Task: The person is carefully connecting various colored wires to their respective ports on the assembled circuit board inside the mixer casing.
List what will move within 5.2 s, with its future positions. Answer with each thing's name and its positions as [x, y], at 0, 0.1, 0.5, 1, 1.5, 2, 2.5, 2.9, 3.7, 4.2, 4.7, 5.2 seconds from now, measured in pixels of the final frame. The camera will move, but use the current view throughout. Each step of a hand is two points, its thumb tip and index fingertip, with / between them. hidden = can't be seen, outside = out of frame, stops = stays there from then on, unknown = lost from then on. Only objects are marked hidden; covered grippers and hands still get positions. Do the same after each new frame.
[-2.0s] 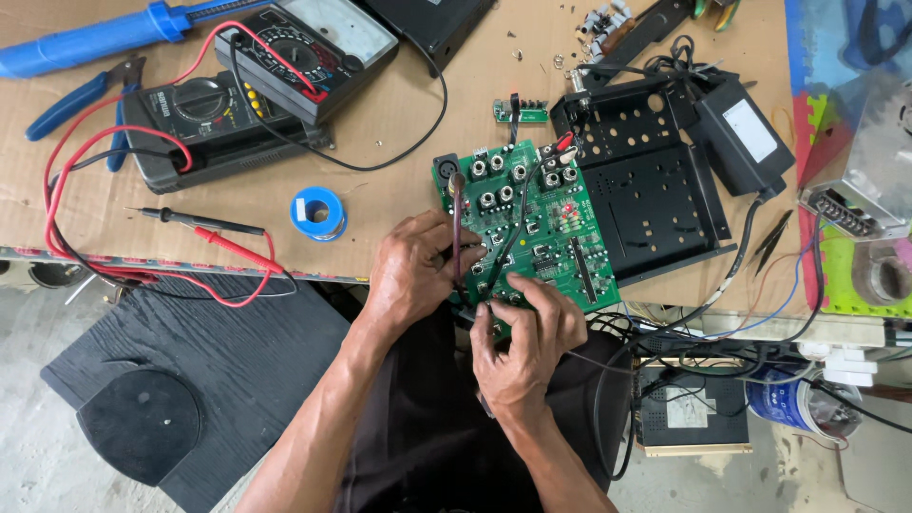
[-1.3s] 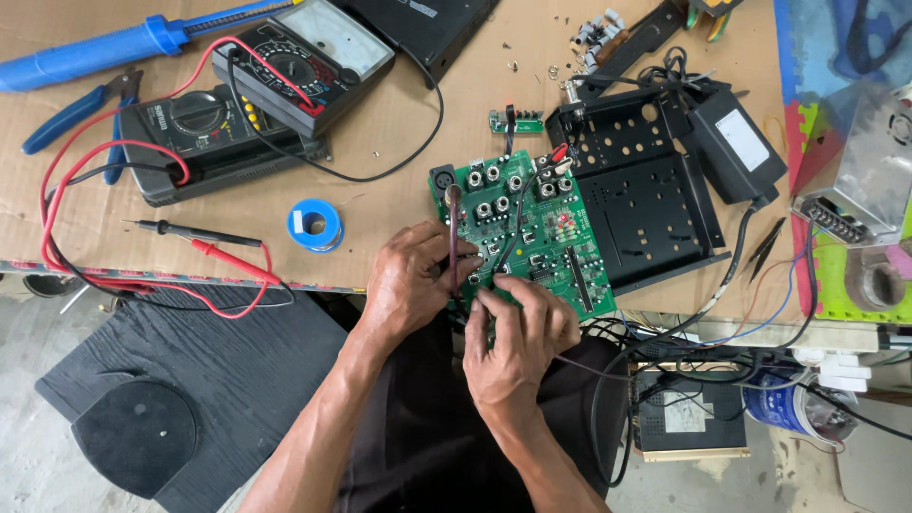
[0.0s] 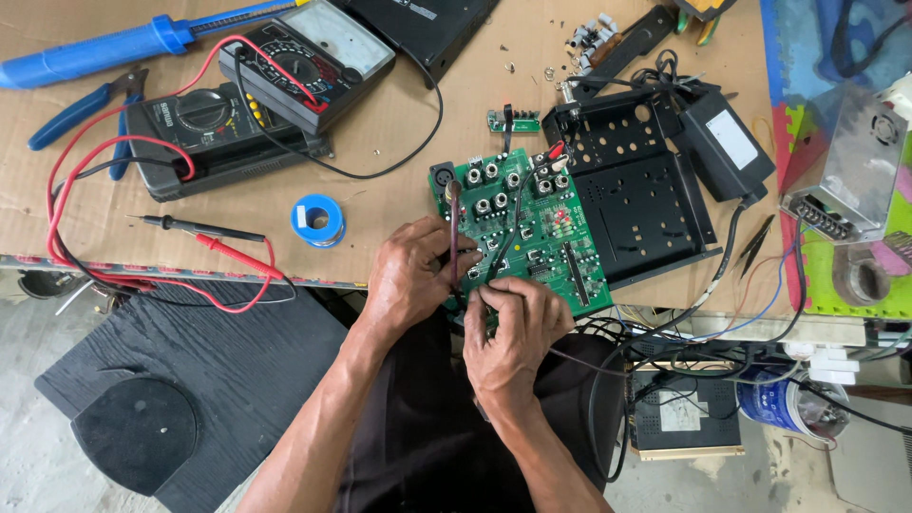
right hand: [477, 290]/[479, 296] [476, 289]/[481, 297] [472, 291]/[493, 290] [585, 241]/[595, 232] [582, 237]/[593, 235] [567, 210]/[583, 213] [566, 211]/[584, 213] [565, 209]/[583, 213] [549, 266]/[555, 233] [485, 259]/[534, 216] [476, 250]/[534, 211] [476, 247]/[531, 209]

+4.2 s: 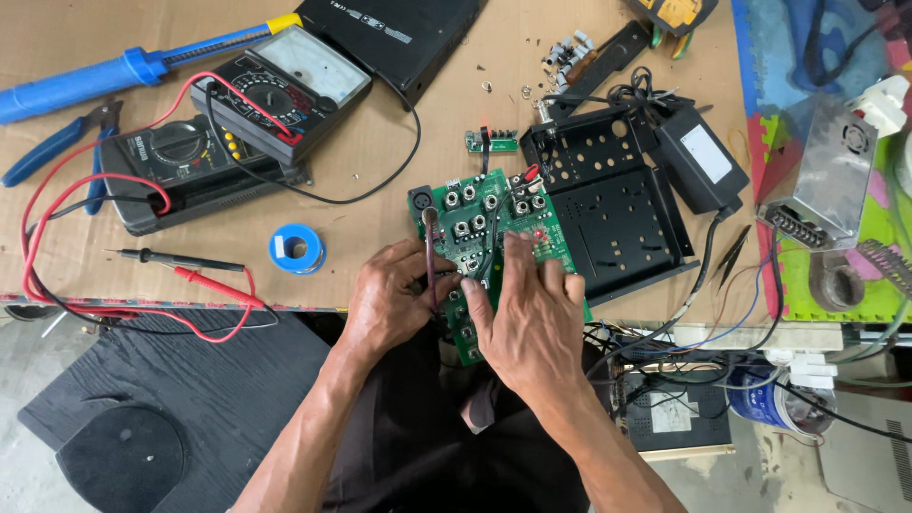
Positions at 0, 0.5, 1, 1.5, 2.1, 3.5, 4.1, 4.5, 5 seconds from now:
green mixer circuit board: [497, 264] [496, 263] [497, 263] [497, 271] [495, 247] [496, 262] [503, 265] [518, 274] [503, 270]
left hand: [457, 279]/[454, 267] [457, 281]/[453, 267] [455, 281]/[453, 267] [446, 281]/[452, 272] [444, 271]/[451, 258] [452, 283]/[457, 274] [459, 270]/[463, 238] [566, 270]/[557, 236] [396, 300]/[391, 277]
right hand: [463, 284]/[511, 238] [454, 274]/[511, 233] [454, 271]/[508, 232] [454, 275]/[509, 232] [447, 260]/[502, 227] [461, 282]/[511, 239] [466, 287]/[510, 244] [493, 301]/[508, 254] [578, 228]/[580, 221]

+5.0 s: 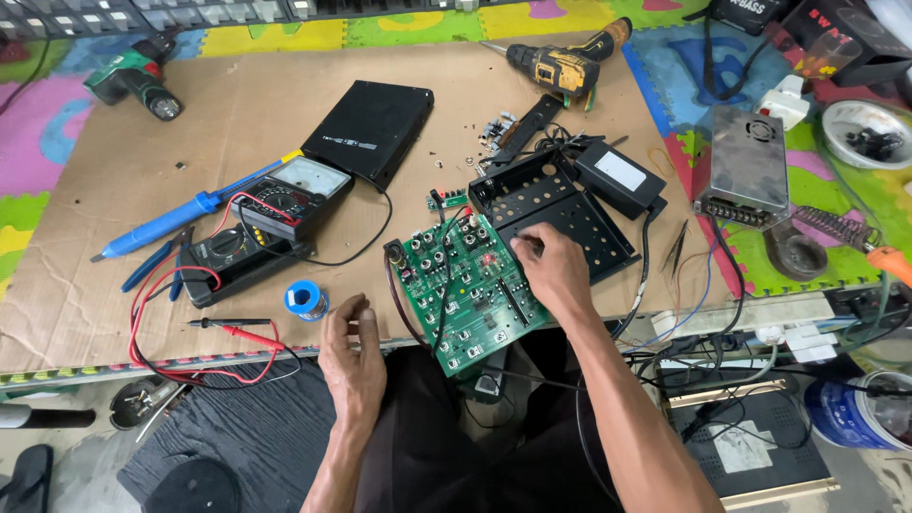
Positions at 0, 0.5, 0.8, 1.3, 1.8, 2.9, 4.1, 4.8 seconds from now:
left hand: [368, 314]/[363, 299] [402, 318]/[402, 307] [412, 317]/[408, 307] [546, 350]/[507, 295] [535, 329]/[526, 296] [531, 329]/[535, 316] [530, 320]/[530, 307] [529, 316]/[530, 307]
right hand: [513, 243]/[519, 239] [494, 252]/[508, 250] stops

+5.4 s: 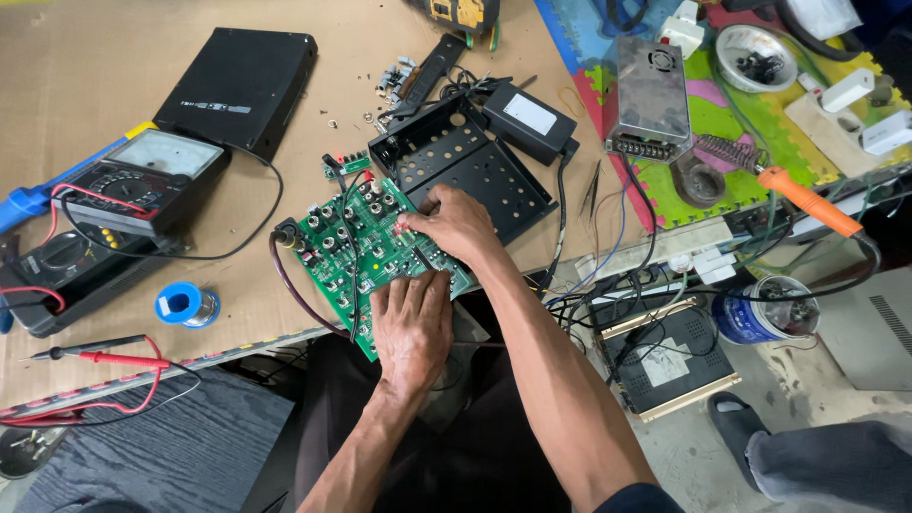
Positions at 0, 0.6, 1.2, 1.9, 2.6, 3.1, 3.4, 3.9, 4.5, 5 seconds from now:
left hand: [446, 285]/[446, 275] [447, 288]/[449, 273] [437, 281]/[433, 275] [437, 275]/[432, 274] [437, 278]/[422, 268] [435, 278]/[429, 275] [440, 284]/[434, 284] [444, 292]/[438, 290] [389, 337]/[363, 318] [238, 293]/[248, 312]

